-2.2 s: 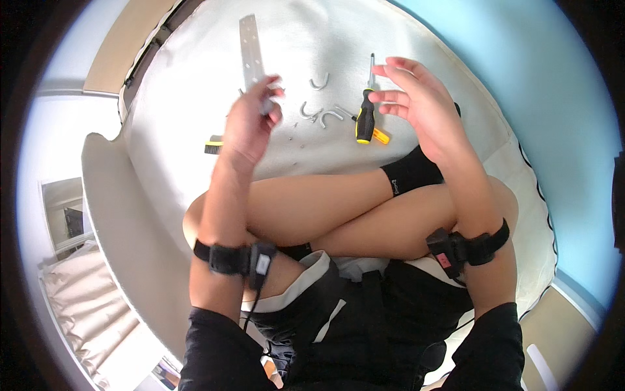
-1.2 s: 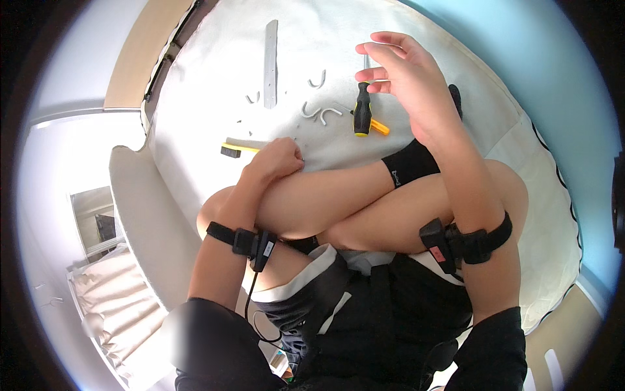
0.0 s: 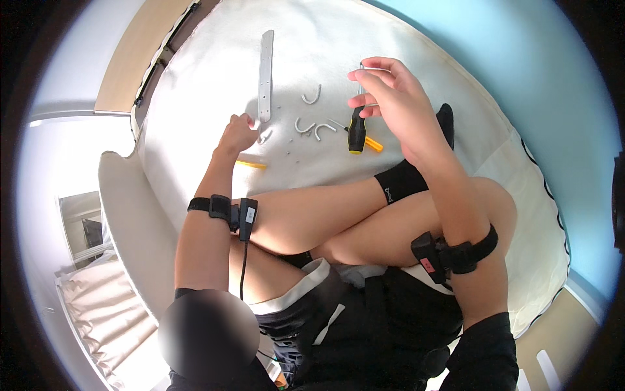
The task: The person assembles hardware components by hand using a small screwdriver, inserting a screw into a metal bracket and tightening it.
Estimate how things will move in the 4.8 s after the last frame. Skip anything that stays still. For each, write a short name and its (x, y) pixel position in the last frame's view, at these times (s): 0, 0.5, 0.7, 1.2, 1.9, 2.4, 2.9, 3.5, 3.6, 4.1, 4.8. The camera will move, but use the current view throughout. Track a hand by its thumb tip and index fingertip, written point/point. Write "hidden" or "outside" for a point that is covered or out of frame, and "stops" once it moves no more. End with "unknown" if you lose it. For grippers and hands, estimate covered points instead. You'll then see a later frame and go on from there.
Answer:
curved metal hook: (249, 108) (276, 130) (309, 99) (300, 109) (301, 122) (302, 123) (301, 125) (304, 118) (269, 97) (241, 97) (227, 96)
black and yellow screwdriver: (357, 124) (357, 124) (357, 124) (357, 124) (357, 124) (357, 124) (357, 124) (357, 124) (357, 124) (364, 107) (355, 107)
left hand: (253, 131)/(250, 126) (277, 130)/(275, 133) (304, 108)/(306, 105) (317, 125)/(313, 107) (317, 139)/(312, 119) (316, 140)/(311, 121) (320, 143)/(312, 120) (308, 125)/(307, 108) (275, 102)/(282, 89) (238, 91)/(246, 86) (224, 94)/(229, 89)
right hand: (362, 72)/(364, 68) (360, 76)/(361, 71) (344, 92)/(341, 93) (332, 107)/(321, 99) (349, 112)/(325, 100) (346, 116)/(327, 107) (345, 110)/(331, 115) (342, 106)/(337, 119) (340, 105)/(342, 107) (364, 145)/(368, 127) (387, 127)/(395, 109)

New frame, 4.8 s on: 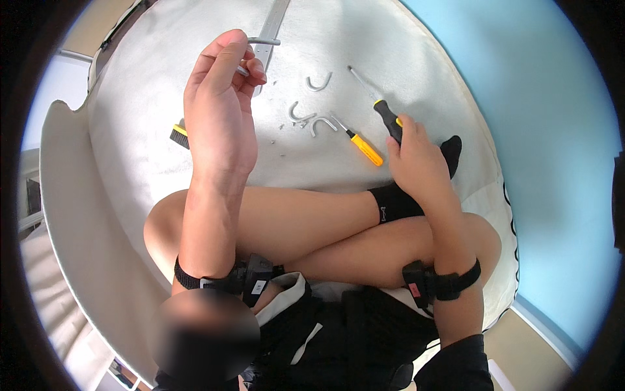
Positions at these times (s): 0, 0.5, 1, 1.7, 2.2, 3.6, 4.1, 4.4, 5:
curved metal hook: (256, 42) (277, 38) (280, 59) (269, 88) (262, 111) (306, 112) (344, 144) (342, 143) (359, 157)
black and yellow screwdriver: (387, 115) (370, 111) stops
orange screwdriver handle: (367, 150) (359, 144) (353, 117) (375, 142) (453, 118) (401, 139) (403, 140) (387, 131) (412, 155)
screwdriver shaft with black collar: (344, 127) (346, 128) (340, 94) (349, 80) hidden (315, 61) (356, 87) (354, 85) (377, 96)
left hand: (237, 41)/(244, 37) (235, 29)/(265, 22) (261, 37)/(291, 40) (362, 107)/(362, 117) (264, 62)/(279, 93) (307, 53)/(332, 59) (363, 99)/(379, 107) (360, 98)/(380, 106) (384, 116)/(399, 119)
right hand: (393, 141)/(405, 124) (365, 161)/(373, 151) (361, 127)/(362, 126) (376, 121)/(348, 147) (432, 89)/(408, 107) (368, 131)/(363, 127) (372, 132)/(373, 130) (383, 125)/(370, 136) (412, 120)/(371, 144)

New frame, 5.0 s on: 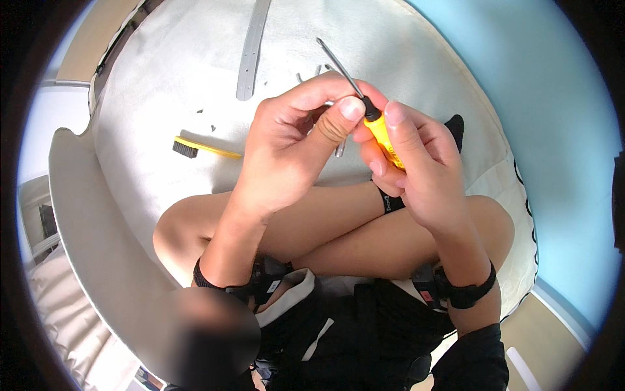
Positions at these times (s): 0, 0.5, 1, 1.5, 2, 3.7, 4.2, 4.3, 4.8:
curved metal hook: (340, 149) (314, 73) (349, 95) (336, 69) (315, 49) (331, 64) (331, 69) (332, 70) (337, 80)
orange screwdriver handle: (385, 140) (412, 126) (415, 123) (423, 127) (411, 135) (415, 148) (404, 141) stops
screwdriver shaft with black collar: (352, 81) (384, 63) (402, 60) (381, 63) (352, 84) (353, 95) (349, 95) (349, 96) (355, 103)
left hand: (359, 101)/(380, 102) (276, 62)/(289, 21) (342, 106)/(355, 66) (327, 85)/(343, 95) (314, 74)/(319, 62) (315, 82)/(318, 65) (315, 83)/(324, 71) (317, 86)/(323, 72) (326, 97)/(323, 88)
right hand: (391, 101)/(353, 133) (378, 117)/(377, 112) (386, 114)/(380, 125) (388, 109)/(385, 96) (374, 121)/(376, 100) (382, 118)/(381, 131) (368, 124)/(374, 124) (366, 125)/(376, 123) (375, 125)/(387, 129)

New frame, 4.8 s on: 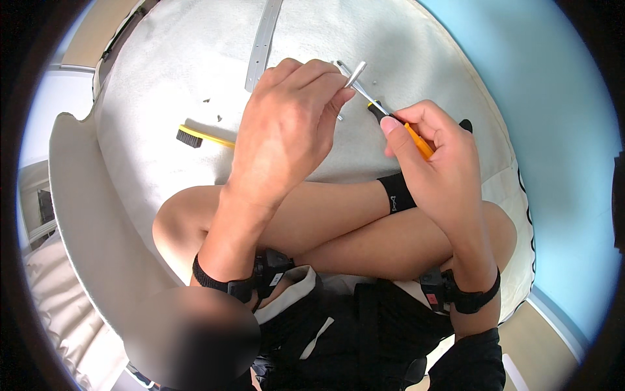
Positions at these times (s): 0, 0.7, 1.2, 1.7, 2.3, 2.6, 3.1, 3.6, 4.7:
curved metal hook: (353, 76) (345, 65) (349, 71) (348, 77) (354, 79) (357, 82) (364, 83) (369, 107) (364, 128)
screwdriver shaft with black collar: (370, 100) (380, 87) (378, 89) (382, 97) (380, 106) (378, 105) (383, 110) (384, 125) (392, 142)
left hand: (341, 92)/(339, 83) (345, 84)/(339, 72) (346, 88)/(344, 74) (353, 92)/(359, 63) (353, 93)/(357, 76) (357, 96)/(360, 83) (361, 99)/(365, 86) (377, 113)/(381, 95) (373, 153)/(388, 126)
right hand: (389, 124)/(400, 128) (399, 114)/(396, 123) (394, 118)/(395, 123) (390, 122)/(403, 113) (396, 115)/(397, 122) (384, 124)/(394, 124) (385, 125)/(396, 135) (387, 143)/(391, 160) (386, 156)/(403, 177)

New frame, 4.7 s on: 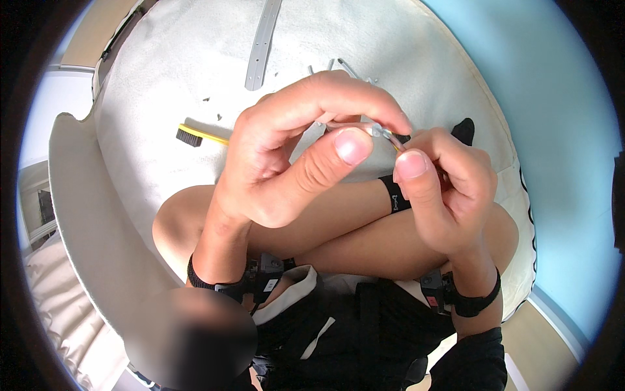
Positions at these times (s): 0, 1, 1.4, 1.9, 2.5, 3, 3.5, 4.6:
curved metal hook: (366, 127) (354, 114) (359, 118) (363, 127) (361, 132) (359, 137) (364, 143) (364, 150)
orange screwdriver handle: hidden (437, 172) (433, 174) (433, 173) (431, 179) (430, 185) (433, 184) hidden
screwdriver shaft with black collar: (394, 142) (385, 122) hidden hidden hidden hidden hidden hidden
left hand: (376, 154)/(391, 125) (383, 136)/(382, 109) (379, 134)/(370, 122) (387, 144)/(365, 134) (393, 172)/(358, 134) (380, 153)/(345, 145) (390, 155)/(345, 147) (386, 155)/(347, 147)
right hand: (389, 156)/(406, 177) (388, 147)/(407, 168) (387, 148)/(414, 172) (388, 146)/(418, 172) unknown

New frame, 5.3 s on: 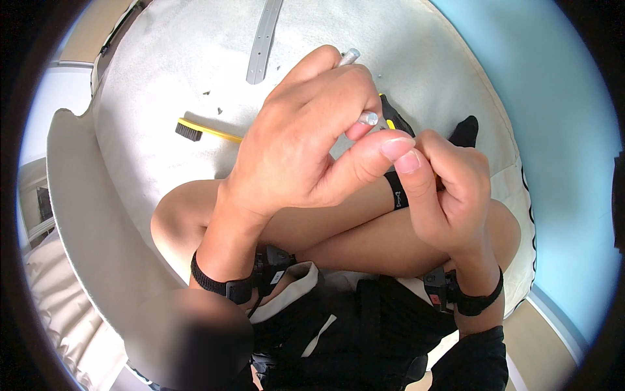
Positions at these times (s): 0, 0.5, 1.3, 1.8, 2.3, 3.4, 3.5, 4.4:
curved metal hook: (367, 118) (372, 129) (354, 169) (359, 166) (363, 170) (365, 166) (365, 168) (365, 137)
left hand: (400, 146)/(351, 128) (397, 147)/(351, 134) (407, 187)/(335, 152) (391, 161)/(330, 158) (380, 154)/(330, 160) (390, 166)/(328, 165) (388, 167)/(330, 165) (383, 130)/(342, 137)
right hand: (389, 154)/(417, 178) (386, 158)/(415, 179) (391, 182)/(413, 188) (384, 185)/(418, 193) (382, 183)/(422, 198) (381, 185)/(418, 198) (382, 186)/(418, 198) (406, 172)/(414, 183)

